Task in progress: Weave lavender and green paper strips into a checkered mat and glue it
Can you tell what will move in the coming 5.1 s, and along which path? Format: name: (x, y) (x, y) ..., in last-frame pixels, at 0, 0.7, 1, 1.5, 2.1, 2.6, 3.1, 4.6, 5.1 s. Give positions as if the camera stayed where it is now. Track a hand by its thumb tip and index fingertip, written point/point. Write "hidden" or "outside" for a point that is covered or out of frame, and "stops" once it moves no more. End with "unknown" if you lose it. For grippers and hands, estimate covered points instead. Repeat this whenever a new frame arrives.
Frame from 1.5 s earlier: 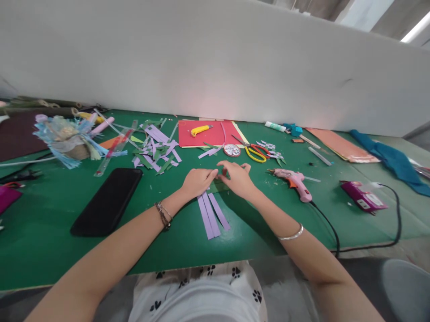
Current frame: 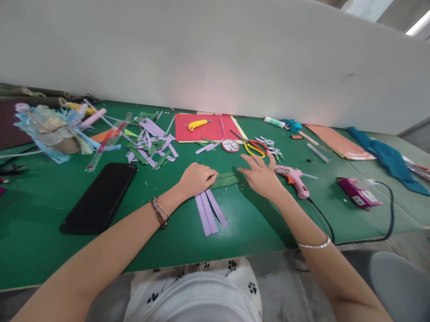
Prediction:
woven lavender and green paper mat: (210, 191) (210, 191) (209, 189) (207, 182) (196, 169) (195, 168) (190, 142) (161, 103) (165, 103)
red and yellow handled scissors: (249, 145) (249, 145) (249, 145) (249, 145) (249, 145) (249, 145) (249, 145) hidden (256, 103)
left hand: (215, 175)/(215, 179) (212, 171)/(210, 180) (202, 176)/(198, 173) (203, 174)/(203, 163) (201, 169)/(197, 174) (194, 161)/(190, 170) (186, 138)/(195, 143) (162, 112)/(155, 117) (165, 111)/(161, 117)
right hand: (249, 174)/(237, 172) (245, 175)/(230, 172) (244, 177)/(231, 178) (222, 172)/(217, 159) (203, 156)/(205, 161) (204, 160)/(207, 165) (210, 141)/(198, 146) unknown

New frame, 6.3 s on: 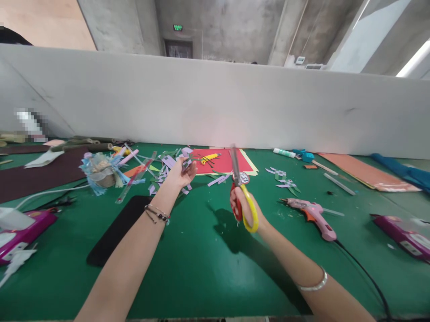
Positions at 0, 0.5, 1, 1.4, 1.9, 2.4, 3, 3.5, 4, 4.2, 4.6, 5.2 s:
woven lavender and green paper mat: (190, 158) (185, 162) (186, 159) (188, 157) (195, 153) (202, 152) (206, 149) (207, 149) (206, 150) (206, 151) (205, 150) (201, 150)
red and yellow handled scissors: (239, 189) (237, 192) (263, 183) (225, 203) (227, 201) (229, 199) (234, 195) (235, 196) (235, 196) (234, 196) (233, 197) (237, 197)
right hand: (234, 186)/(235, 200) (227, 195)/(233, 204) (250, 178)/(249, 188) (215, 208)/(228, 211) (218, 203)/(231, 212) (220, 201)/(231, 212) (225, 195)/(238, 209) (227, 196)/(241, 209) (226, 198)/(239, 213) (225, 198)/(238, 215) (226, 202)/(230, 213) (235, 196)/(232, 211)

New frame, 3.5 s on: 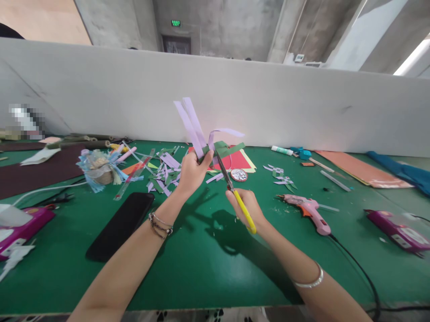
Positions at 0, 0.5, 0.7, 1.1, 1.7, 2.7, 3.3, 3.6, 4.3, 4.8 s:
woven lavender and green paper mat: (205, 145) (204, 146) (204, 146) (203, 145) (200, 146) (205, 195) (207, 204) (207, 204) (206, 201) (203, 194)
left hand: (214, 153)/(209, 166) (212, 150)/(211, 160) (213, 149)/(211, 161) (211, 148)/(209, 160) (203, 152)/(203, 155) (201, 189)/(202, 185) (145, 211)/(138, 188) (190, 202)/(184, 188) (207, 197)/(205, 193) (206, 195)/(205, 191)
right hand: (225, 191)/(238, 204) (224, 193)/(237, 208) (223, 193)/(236, 209) (224, 197)/(228, 208) (233, 191)/(229, 206) (229, 186)/(232, 201) (226, 188)/(230, 203) (229, 186)/(231, 201) (227, 190)/(230, 204) (225, 192)/(230, 205)

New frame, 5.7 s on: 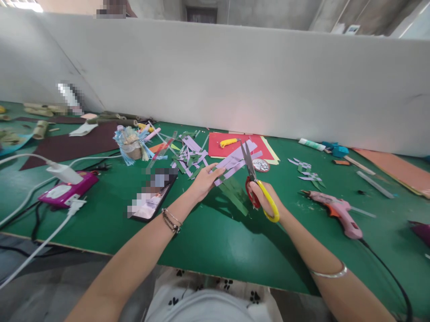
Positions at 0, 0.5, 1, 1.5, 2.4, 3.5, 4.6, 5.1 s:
woven lavender and green paper mat: (228, 171) (227, 169) (226, 168) (221, 161) (223, 162) (220, 164) (218, 165) (222, 166)
red and yellow handled scissors: (255, 181) (253, 183) (251, 182) (254, 184) (251, 190) (250, 191) (253, 185) (247, 192)
left hand: (229, 168)/(226, 166) (225, 163)/(223, 164) (223, 163)/(224, 164) (217, 157)/(213, 157) (220, 161)/(215, 162) (219, 158)/(212, 162) (216, 155)/(209, 158) (218, 156)/(215, 153)
right hand: (247, 180)/(253, 194) (245, 183)/(255, 195) (244, 184)/(254, 196) (246, 186)/(257, 197) (241, 194)/(255, 202) (240, 195)/(258, 203) (245, 191)/(258, 199) (244, 183)/(245, 183)

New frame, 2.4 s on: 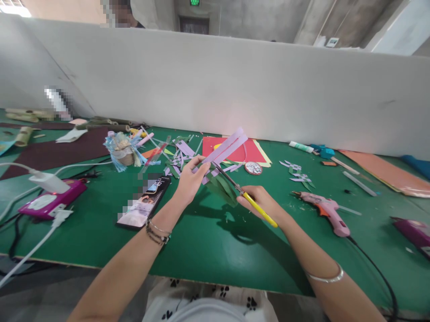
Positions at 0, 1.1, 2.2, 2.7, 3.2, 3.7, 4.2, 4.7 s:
woven lavender and green paper mat: (214, 166) (212, 168) (209, 169) (213, 170) (215, 169) (223, 172) (219, 177) (220, 177)
left hand: (213, 165)/(208, 166) (211, 163)/(205, 167) (208, 159)/(202, 162) (210, 160)/(207, 157) (212, 166)/(208, 160) (221, 169)/(221, 165) (221, 170)/(221, 176) (225, 175)/(216, 188)
right hand: (234, 197)/(248, 204) (233, 198)/(250, 206) (238, 194)/(251, 201) (237, 186)/(239, 186) (219, 185)/(224, 189) (229, 182)/(230, 186) (233, 179)/(231, 182) (234, 179)/(230, 177)

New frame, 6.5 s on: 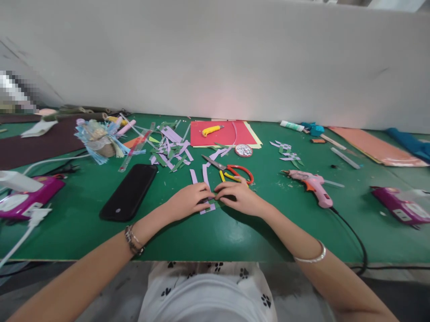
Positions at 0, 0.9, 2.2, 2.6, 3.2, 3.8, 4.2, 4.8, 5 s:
pink hot glue gun: (312, 182) (321, 172) (236, 184) (234, 183) (250, 175) (296, 172) (314, 178) (327, 182) (336, 184)
left hand: (210, 206)/(213, 200) (207, 201)/(205, 205) (204, 201)/(204, 204) (205, 202)/(205, 204) (207, 203)/(206, 205) (207, 204)/(209, 205) (205, 205)/(209, 204) (204, 200)/(206, 198) (205, 198)/(190, 189)
right hand: (222, 196)/(215, 200) (311, 184)/(313, 185) (242, 197)/(247, 189) (242, 195)/(247, 187) (251, 190)/(260, 180) (292, 186)/(306, 194) (308, 191)/(326, 199) unknown

